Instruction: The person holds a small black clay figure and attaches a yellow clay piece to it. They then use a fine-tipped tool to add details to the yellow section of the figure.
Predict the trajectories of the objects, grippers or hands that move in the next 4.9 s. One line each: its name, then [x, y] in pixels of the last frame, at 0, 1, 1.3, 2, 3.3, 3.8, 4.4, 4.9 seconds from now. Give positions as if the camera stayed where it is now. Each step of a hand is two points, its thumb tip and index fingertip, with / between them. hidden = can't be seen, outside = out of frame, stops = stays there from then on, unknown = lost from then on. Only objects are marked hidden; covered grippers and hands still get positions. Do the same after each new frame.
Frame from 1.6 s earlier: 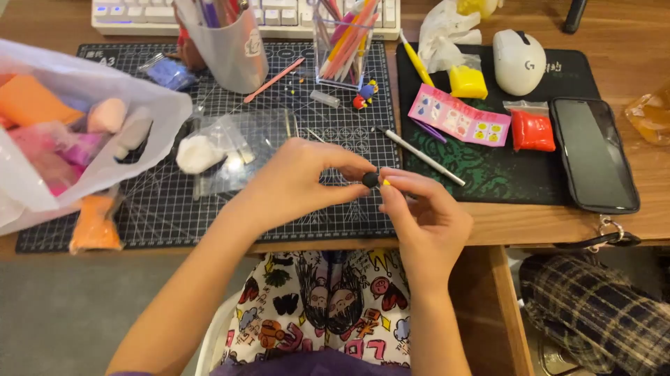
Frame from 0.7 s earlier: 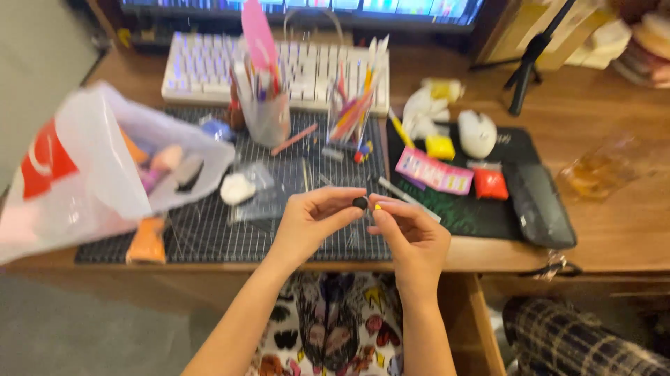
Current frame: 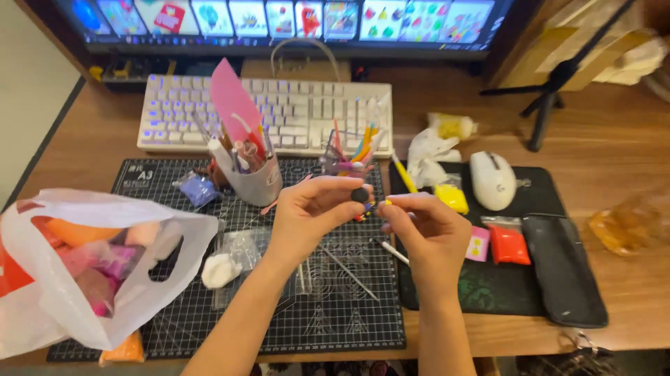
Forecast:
small black clay figure: [359, 195] [371, 178] [370, 174] [374, 177] [370, 169] [371, 172] stops
tiny yellow clay piece: [387, 202] [392, 187] [390, 184] [386, 181] [374, 174] [375, 179] stops
left hand: [365, 210]/[364, 181] [376, 192]/[375, 165] [369, 182]/[372, 161] [374, 188]/[374, 164] [365, 175]/[373, 155] [366, 177]/[377, 157] [370, 185]/[374, 164] [371, 183]/[374, 163]
right hand: [384, 208]/[392, 199] [385, 192]/[396, 181] [385, 189]/[395, 181] [382, 184]/[394, 175] [385, 184]/[398, 175] [378, 188]/[394, 175] [374, 183]/[387, 176] [374, 181]/[387, 173]

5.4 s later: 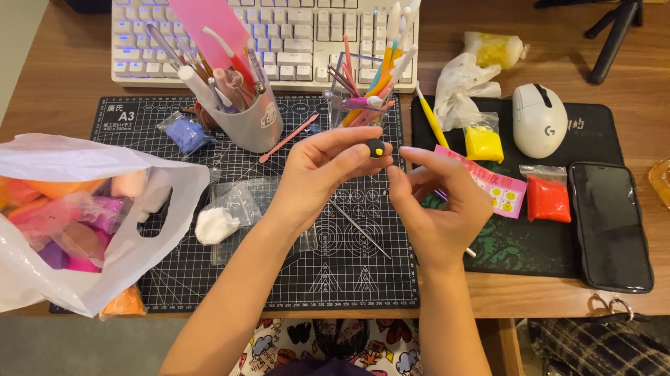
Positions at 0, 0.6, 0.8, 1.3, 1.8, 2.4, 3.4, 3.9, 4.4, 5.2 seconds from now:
small black clay figure: [375, 147] [382, 160] [382, 160] [374, 152] [382, 158] [386, 163] [381, 158] [381, 159] [382, 160] [376, 151]
tiny yellow clay piece: [379, 151] [390, 165] [388, 163] [385, 158] [393, 161] [396, 162] [393, 160] [392, 164] [392, 164] [382, 157]
left hand: [369, 150]/[381, 131] [378, 161]/[387, 142] [379, 164]/[387, 144] [372, 164]/[375, 138] [383, 173]/[383, 146] [387, 173]/[390, 151] [377, 168]/[380, 143] [378, 168]/[381, 144] [379, 172]/[382, 148] [369, 157]/[377, 132]
right hand: [387, 164]/[407, 147] [379, 167]/[394, 154] [377, 169]/[392, 157] [391, 169]/[407, 156] [395, 170]/[398, 156] [397, 167]/[400, 159] [392, 167]/[400, 152] [388, 169]/[402, 156] [389, 168]/[401, 157] [389, 168]/[405, 149]

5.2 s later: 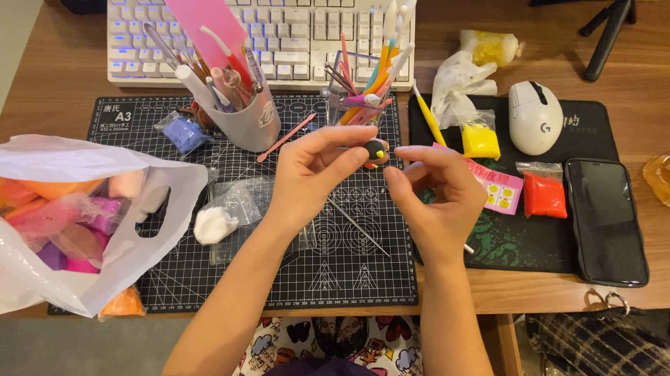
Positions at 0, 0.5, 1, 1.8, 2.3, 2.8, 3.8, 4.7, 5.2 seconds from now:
small black clay figure: [374, 148] [375, 150] [379, 157] stops
tiny yellow clay piece: [380, 154] [380, 155] [384, 163] [383, 166] [384, 168] [383, 168] [380, 170] [376, 167] [380, 162]
left hand: [367, 154]/[375, 129] [372, 161]/[378, 137] [376, 167]/[381, 143] [377, 168]/[381, 146] [380, 170]/[381, 148] [374, 165]/[382, 139] [377, 172]/[380, 146] [372, 169]/[374, 145] [374, 165]/[377, 142]
right hand: [387, 165]/[403, 146] [388, 166]/[404, 150] [379, 166]/[396, 151] [380, 164]/[390, 157] [377, 165]/[389, 159] [377, 170]/[392, 161] [375, 173]/[389, 164] [375, 175]/[385, 165] [380, 172]/[397, 160]

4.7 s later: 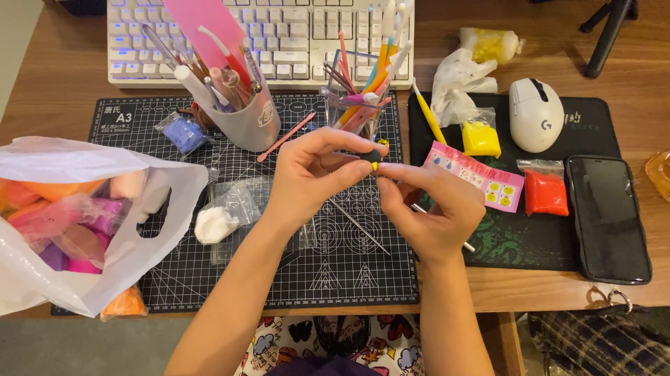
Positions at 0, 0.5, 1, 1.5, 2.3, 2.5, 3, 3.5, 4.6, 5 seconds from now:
right hand: [373, 174]/[384, 164] [379, 171]/[395, 159] [381, 167]/[396, 158] [379, 165]/[398, 153] [380, 164]/[393, 154] [380, 164]/[392, 155] [376, 169]/[399, 151] [374, 171]/[387, 163] stops

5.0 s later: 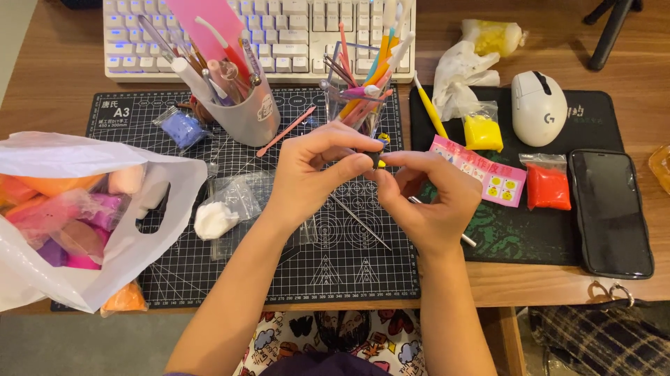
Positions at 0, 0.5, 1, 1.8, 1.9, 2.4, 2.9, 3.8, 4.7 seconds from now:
tiny yellow clay piece: [381, 164] [375, 161] [372, 166] [367, 170] [368, 170] [376, 167] [384, 168] stops
left hand: [371, 161]/[379, 142] [370, 157]/[378, 137] [371, 165]/[373, 145] [368, 166]/[369, 149] [368, 166]/[369, 149] [372, 170]/[371, 147] [378, 182]/[375, 152] stops

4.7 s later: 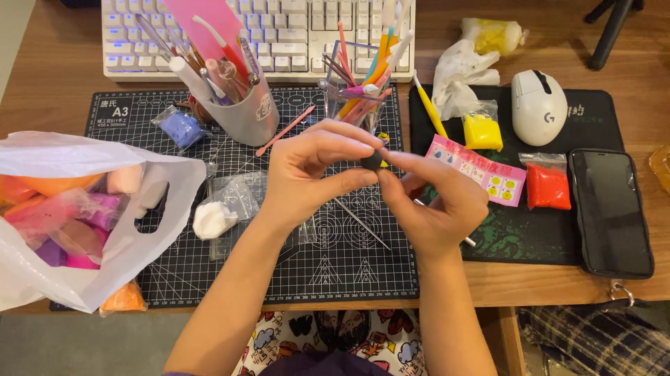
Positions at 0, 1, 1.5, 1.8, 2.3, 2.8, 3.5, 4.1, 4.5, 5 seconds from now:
right hand: [376, 164]/[393, 153] [403, 164]/[410, 145] [386, 170]/[399, 161] [380, 167]/[393, 164] [382, 167]/[395, 161] [383, 169]/[394, 161] [382, 169]/[395, 164] [382, 172]/[400, 157] [388, 174]/[404, 155] [393, 181]/[394, 163]

